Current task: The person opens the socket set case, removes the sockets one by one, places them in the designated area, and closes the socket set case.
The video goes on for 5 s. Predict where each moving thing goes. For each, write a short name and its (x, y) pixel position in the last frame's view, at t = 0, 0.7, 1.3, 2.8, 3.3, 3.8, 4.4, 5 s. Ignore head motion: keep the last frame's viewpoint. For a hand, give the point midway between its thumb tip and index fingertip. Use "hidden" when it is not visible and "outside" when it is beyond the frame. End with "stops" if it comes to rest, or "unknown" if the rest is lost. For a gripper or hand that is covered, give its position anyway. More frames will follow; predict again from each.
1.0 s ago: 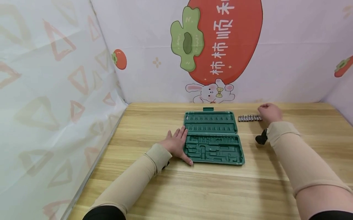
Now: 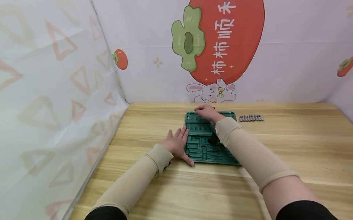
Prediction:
small chrome socket: (189, 118) (188, 118) (188, 118) (190, 115) (195, 114) (198, 113) (210, 109) (238, 105)
right hand: (195, 111) (187, 114) (187, 113) (191, 111) (195, 111) (199, 110) (211, 106) (238, 102)

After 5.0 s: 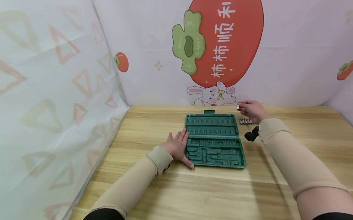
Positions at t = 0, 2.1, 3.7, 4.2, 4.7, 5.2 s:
green plastic socket set case: (214, 140) (214, 140) (212, 131) (212, 125) (214, 126) (216, 131)
small chrome socket: (238, 108) hidden (268, 120) stops
left hand: (192, 149) (192, 148) (191, 108) (189, 102) (189, 110) (192, 132)
right hand: (238, 104) (250, 126) (240, 141) (238, 133) (238, 129) unknown

